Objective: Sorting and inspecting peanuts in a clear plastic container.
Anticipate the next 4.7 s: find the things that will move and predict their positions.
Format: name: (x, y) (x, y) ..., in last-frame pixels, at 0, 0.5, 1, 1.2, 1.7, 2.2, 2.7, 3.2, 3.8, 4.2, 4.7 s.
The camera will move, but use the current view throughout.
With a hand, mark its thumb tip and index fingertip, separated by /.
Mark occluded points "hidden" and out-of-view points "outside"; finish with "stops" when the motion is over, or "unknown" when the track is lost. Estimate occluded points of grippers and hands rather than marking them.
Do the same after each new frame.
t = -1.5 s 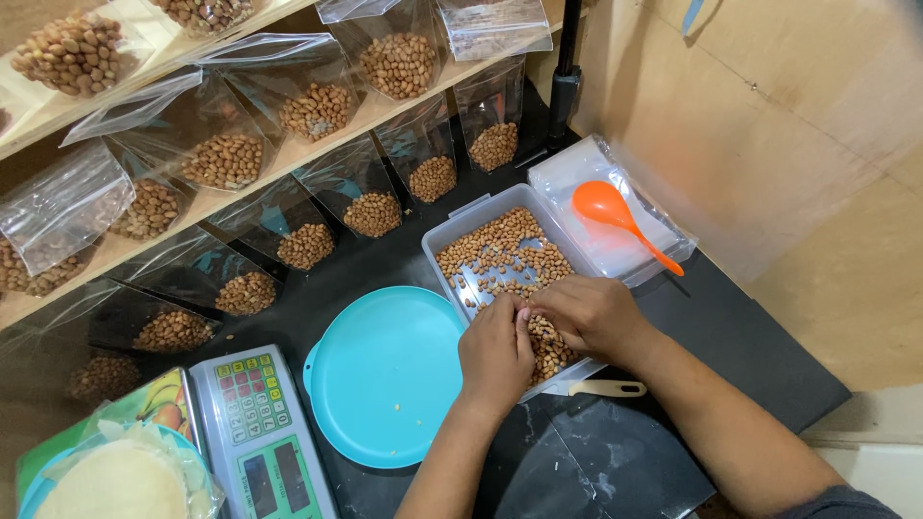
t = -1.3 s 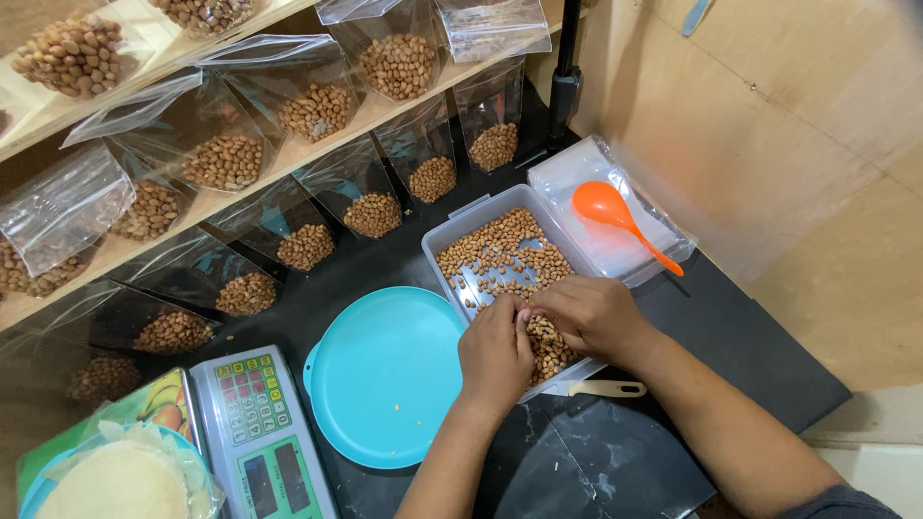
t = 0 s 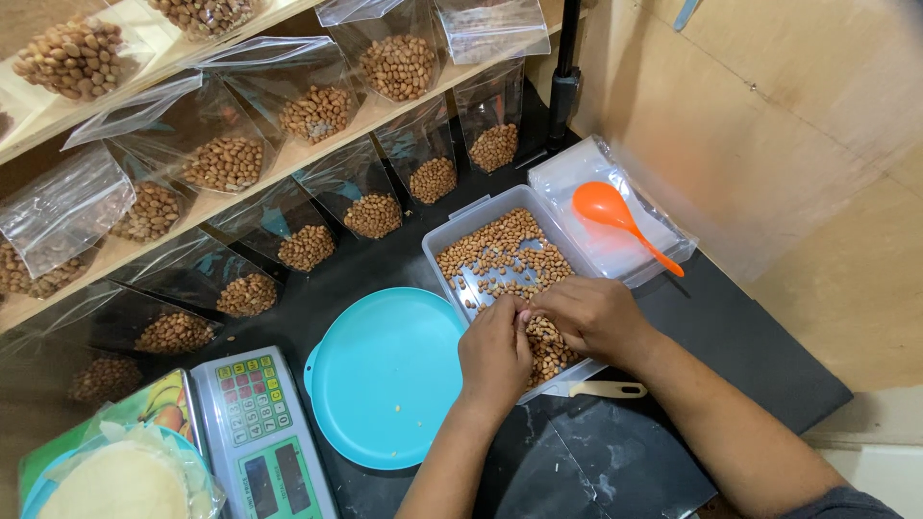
small tan peanut: (525, 307) (526, 307) (519, 316) (481, 333) (404, 391) (405, 405) (420, 408) stops
left hand: (524, 314)/(522, 313) (526, 312)/(523, 310) (513, 326)/(509, 319) (475, 349)/(471, 340) (393, 409)/(390, 404) (398, 422)/(395, 415) (399, 418)/(397, 406) (415, 393)/(401, 367) (488, 289)/(477, 260) (491, 294)/(490, 265) (492, 294)/(488, 278)
right hand: (554, 314)/(533, 304) (548, 312)/(536, 302) (529, 323)/(531, 312) (490, 342)/(493, 335) (406, 407)/(404, 400) (411, 416)/(407, 412) (419, 412)/(409, 404) (517, 353)/(503, 328) (571, 238)/(564, 218) (514, 273)/(503, 265) (518, 281)/(498, 280)

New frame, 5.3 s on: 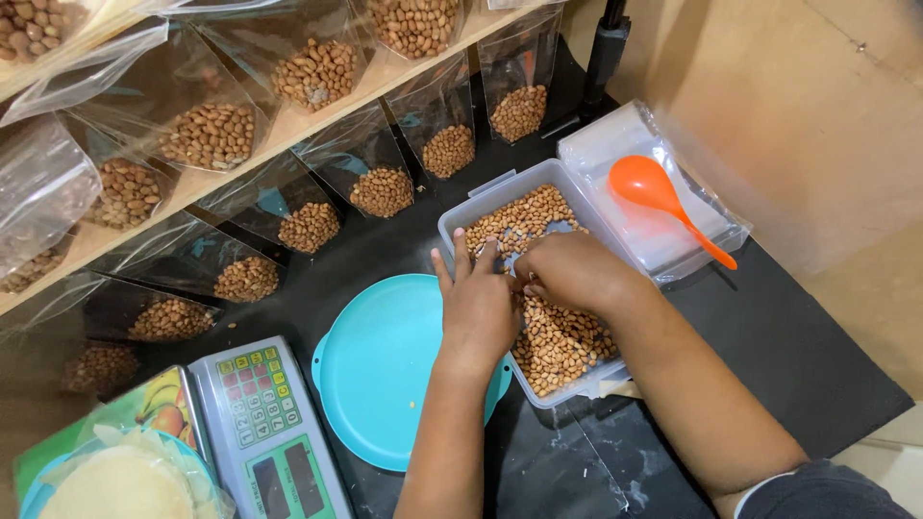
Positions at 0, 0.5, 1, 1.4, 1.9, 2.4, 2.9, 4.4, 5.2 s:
left hand: (517, 303)/(522, 287) (519, 305)/(518, 298) (518, 306)/(519, 296) (512, 305)/(520, 289) (512, 307)/(518, 289) (518, 308)/(521, 290) (518, 294)/(511, 267) (513, 292)/(500, 277) (540, 340)/(540, 325)
right hand: (533, 289)/(523, 288) (548, 296)/(538, 292) (554, 290)/(549, 286) (559, 279)/(545, 277) (556, 292)/(538, 291) (556, 289)/(549, 290) (576, 302)/(567, 290) (563, 290)/(552, 264) (580, 272)/(566, 268)

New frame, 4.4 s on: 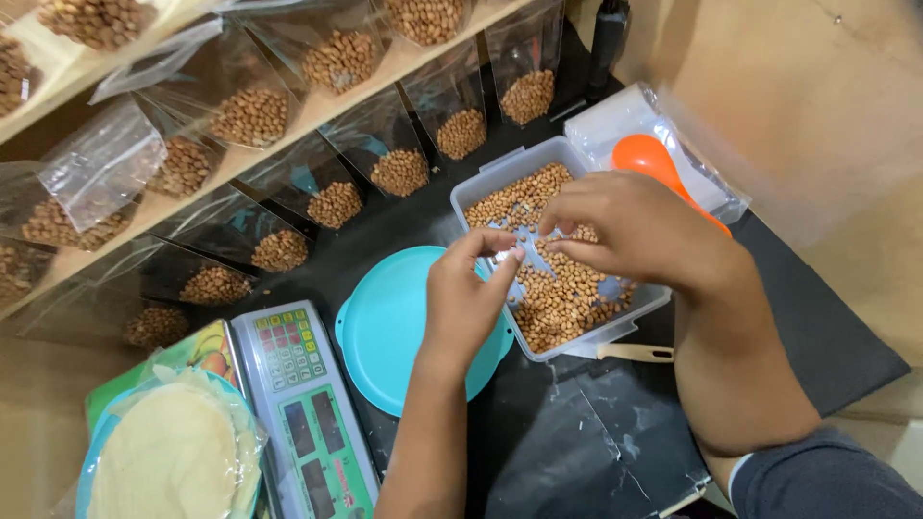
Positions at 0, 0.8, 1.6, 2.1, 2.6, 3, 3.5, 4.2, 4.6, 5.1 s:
small tan peanut: hidden hidden hidden hidden (554, 273) (562, 254) (556, 258) (555, 253) (557, 257) (557, 263)
left hand: (520, 254)/(509, 242) (548, 307)/(548, 293) (562, 323)/(574, 306) (542, 298)/(548, 289) (552, 292)/(546, 280) (556, 270)/(556, 256) (551, 263)/(554, 267) (550, 258)/(545, 259) (549, 261)/(546, 259) (548, 269)/(550, 264)
right hand: (562, 249)/(552, 227) (586, 248)/(573, 244) (581, 247)/(579, 244) (576, 263)/(577, 262) (568, 275)/(563, 275) (571, 257)/(569, 249) (561, 266)/(558, 250) (558, 263)/(559, 243) (568, 265)/(565, 247) (565, 270)/(569, 250)

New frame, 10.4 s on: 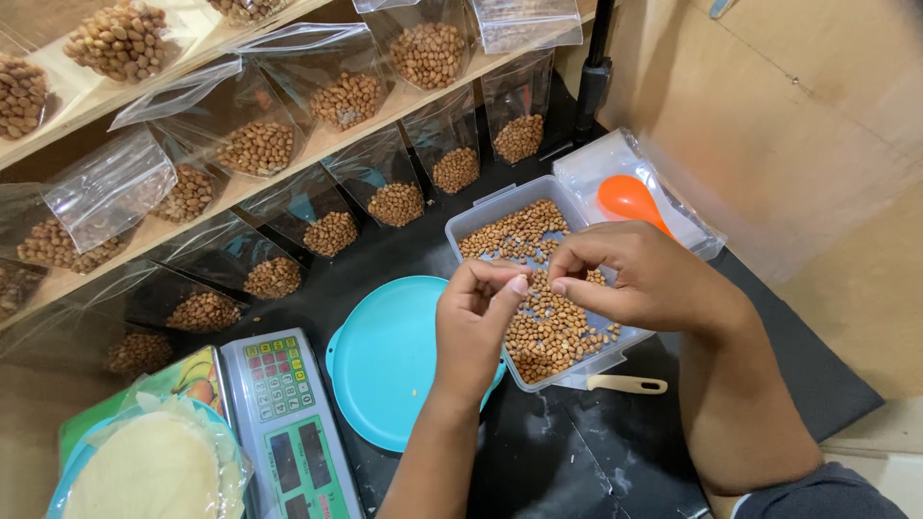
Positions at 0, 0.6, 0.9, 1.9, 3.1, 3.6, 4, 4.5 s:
left hand: (522, 282)/(515, 281) (441, 286)/(432, 286) (376, 351)/(370, 345) (396, 368)/(358, 334) (461, 411)/(438, 366) (554, 394)/(537, 333) (573, 315)/(554, 258) (497, 280)/(490, 249)
right hand: (560, 291)/(561, 285) (545, 308)/(545, 294) (463, 355)/(458, 349) (475, 383)/(445, 362) (675, 333)/(640, 266) (829, 289)/(841, 226) (685, 298)/(681, 264) (555, 264)/(539, 246)

